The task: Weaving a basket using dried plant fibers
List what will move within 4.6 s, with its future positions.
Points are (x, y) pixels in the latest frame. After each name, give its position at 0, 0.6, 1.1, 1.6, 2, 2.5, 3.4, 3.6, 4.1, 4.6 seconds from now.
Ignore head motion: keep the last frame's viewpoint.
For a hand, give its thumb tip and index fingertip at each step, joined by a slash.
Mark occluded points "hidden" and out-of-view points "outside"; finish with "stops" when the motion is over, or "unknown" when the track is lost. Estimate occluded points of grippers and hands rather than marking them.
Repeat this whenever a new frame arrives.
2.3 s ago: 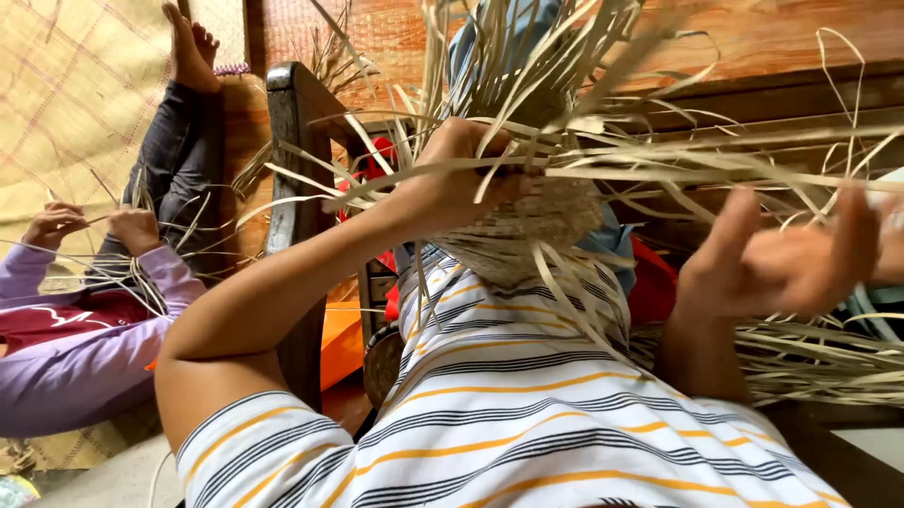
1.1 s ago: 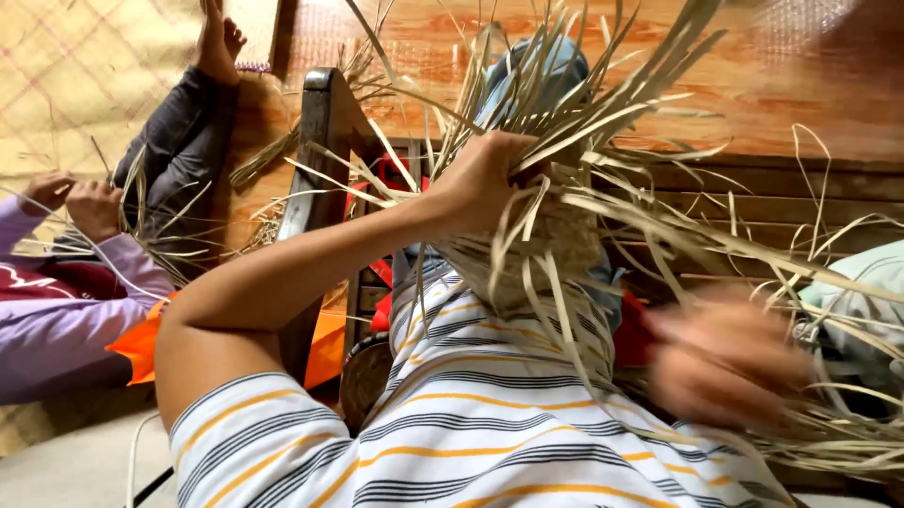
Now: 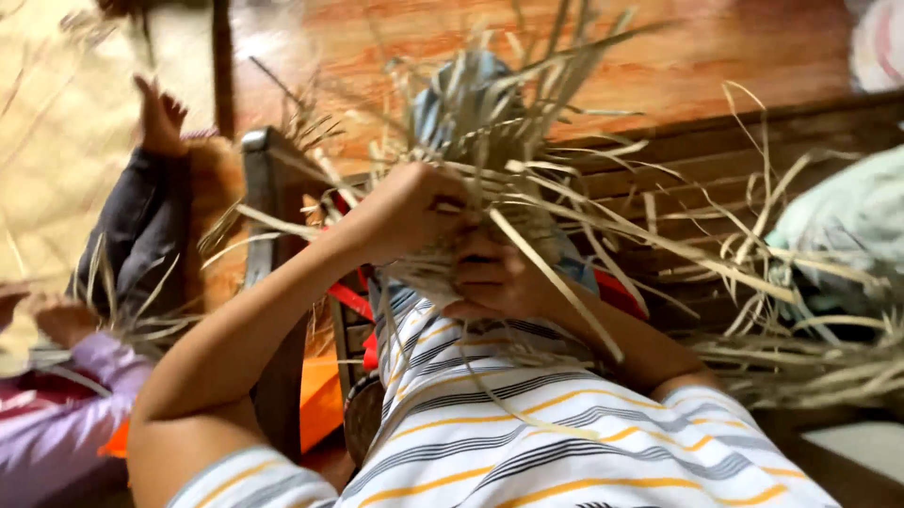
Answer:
partly woven basket of dried fiber strips: (487, 219) (468, 227) (477, 229) (477, 224) (475, 229) (474, 235) (496, 220) stops
left hand: (469, 225)/(462, 213) (481, 218)/(472, 210) (486, 224)/(472, 219) (476, 216)/(468, 223) (479, 220)/(473, 230) (473, 228)/(464, 236) (491, 258)/(482, 256) (496, 246)/(486, 255) (490, 249)/(483, 251) (491, 237)/(497, 243)
right hand: (441, 313)/(469, 299) (510, 224)/(538, 205) (497, 210)/(494, 203) (469, 250)/(495, 242) (492, 235)/(503, 234) (492, 229)/(492, 220) (514, 238)/(504, 226) (512, 246)/(497, 191) (516, 238)/(511, 225) (519, 240)/(517, 232)

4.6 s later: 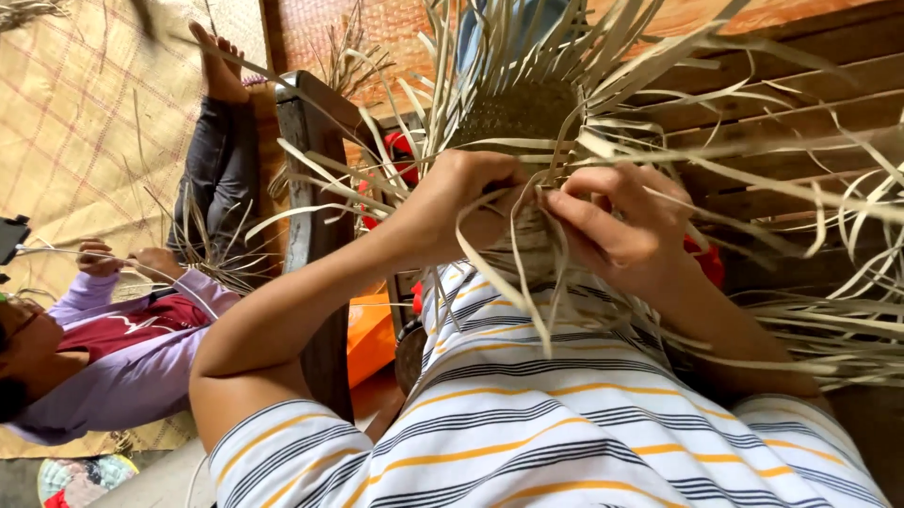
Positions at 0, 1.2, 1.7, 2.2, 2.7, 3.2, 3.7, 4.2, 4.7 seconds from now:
partly woven basket of dried fiber strips: (525, 183) (538, 183) (545, 186) (510, 196) (510, 190) (532, 186) (544, 184) (545, 183) (552, 184)
left hand: (517, 200)/(524, 207) (541, 200)/(528, 203) (537, 177)/(521, 191) (516, 180)/(499, 197) (522, 183)/(510, 192) (528, 190)/(522, 191) (539, 175)/(533, 183) (547, 190)/(531, 190) (542, 200)/(542, 188)
right hand: (548, 205)/(546, 196) (574, 216)/(561, 208) (561, 161)/(569, 143) (534, 212)/(536, 211) (530, 219)/(531, 192) (553, 154)/(552, 159) (583, 169)/(586, 166) (551, 240)/(561, 203) (574, 181)/(572, 172)

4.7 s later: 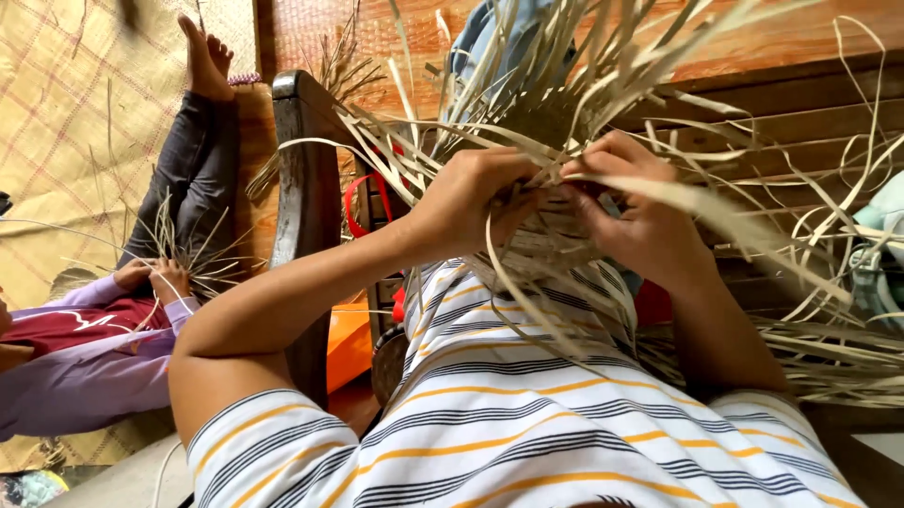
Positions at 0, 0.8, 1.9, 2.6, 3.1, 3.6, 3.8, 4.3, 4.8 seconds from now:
partly woven basket of dried fiber strips: (545, 190) (533, 191) (523, 192) (514, 189) (516, 184) (514, 190) (515, 189) (510, 186) (521, 189)
left hand: (535, 204)/(536, 193) (524, 188)/(521, 191) (519, 189)/(512, 212) (516, 173)/(495, 211) (513, 195)/(487, 225) (511, 199)/(498, 226) (515, 198)/(501, 229) (511, 201)/(482, 228) (509, 226)/(495, 227)
right hand: (565, 189)/(564, 179) (540, 170)/(540, 161) (512, 214)/(528, 201) (524, 214)/(533, 201) (534, 211)/(533, 229) (521, 228)/(528, 222) (526, 232)/(535, 226) (530, 206)/(532, 196) (530, 208)/(537, 201)

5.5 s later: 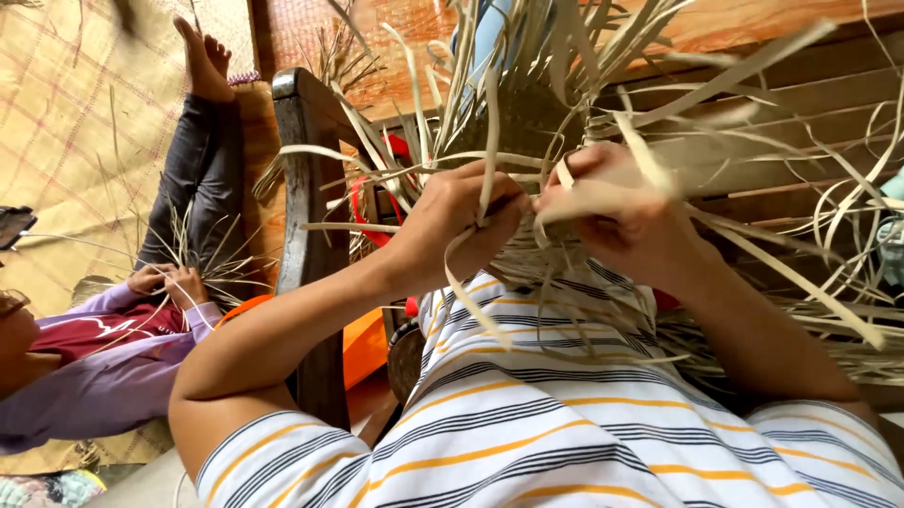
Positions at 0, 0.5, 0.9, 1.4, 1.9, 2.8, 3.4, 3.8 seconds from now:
partly woven basket of dried fiber strips: (540, 183) (531, 187) (528, 185) (528, 187) (537, 184) (552, 206) (533, 190) (535, 184)
left hand: (521, 207)/(514, 217) (522, 200)/(518, 207) (524, 191)/(518, 199) (517, 202)/(520, 207) (547, 198)/(541, 197) (544, 205)/(552, 207) (519, 192)/(517, 203) (536, 180)/(530, 189)
right hand: (536, 197)/(536, 198) (554, 210)/(540, 210) (550, 212)/(535, 197) (557, 219)/(540, 213) (557, 171)/(556, 165) (540, 178)/(546, 148) (551, 234)/(547, 236) (570, 247)/(556, 225)

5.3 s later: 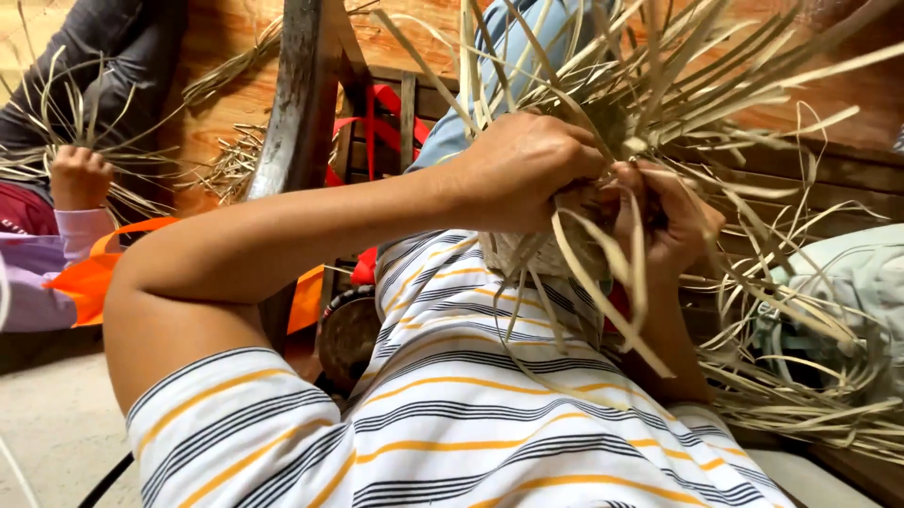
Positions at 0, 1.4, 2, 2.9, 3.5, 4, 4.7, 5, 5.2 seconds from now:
partly woven basket of dried fiber strips: (572, 190) (587, 187) (604, 199) (584, 184) (589, 183) (594, 186) stops
left hand: (588, 191)/(587, 193) (586, 196)/(566, 187) (619, 198)/(607, 189) (606, 188)/(608, 161) (581, 177)/(585, 174) (605, 180)/(564, 188) (605, 189)/(581, 199) (588, 182)/(578, 197) (597, 188)/(583, 192)
right hand: (616, 169)/(617, 172) (604, 169)/(616, 185) (616, 200)/(610, 175) (605, 183)/(620, 162) (600, 201)/(613, 198) (562, 227)/(594, 225) (613, 217)/(612, 228) (608, 219)/(608, 198) (597, 213)/(600, 205)

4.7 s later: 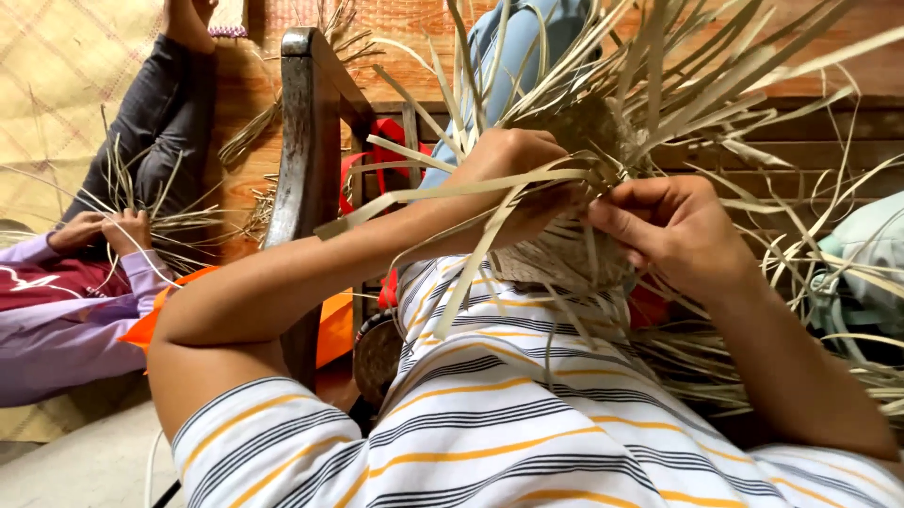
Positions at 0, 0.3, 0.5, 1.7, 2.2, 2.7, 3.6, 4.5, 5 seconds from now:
partly woven basket of dried fiber strips: (568, 195) (565, 194) (564, 193) (579, 188) (586, 189) (557, 199) (569, 212) (570, 193) (573, 187)
left hand: (574, 190)/(552, 203) (561, 185)/(553, 201) (567, 190)/(555, 196) (573, 199)/(556, 211) (564, 189)/(561, 194) (616, 321)/(572, 303) (563, 205)/(540, 206) (564, 184)/(555, 198) (555, 170)/(560, 182)
right hand: (591, 215)/(593, 225) (583, 218)/(581, 197) (574, 214)/(575, 206) (588, 205)/(592, 205) (587, 199)/(594, 198) (577, 203)/(583, 199) (577, 203)/(584, 200) (595, 196)/(598, 189) (613, 244)/(609, 226)

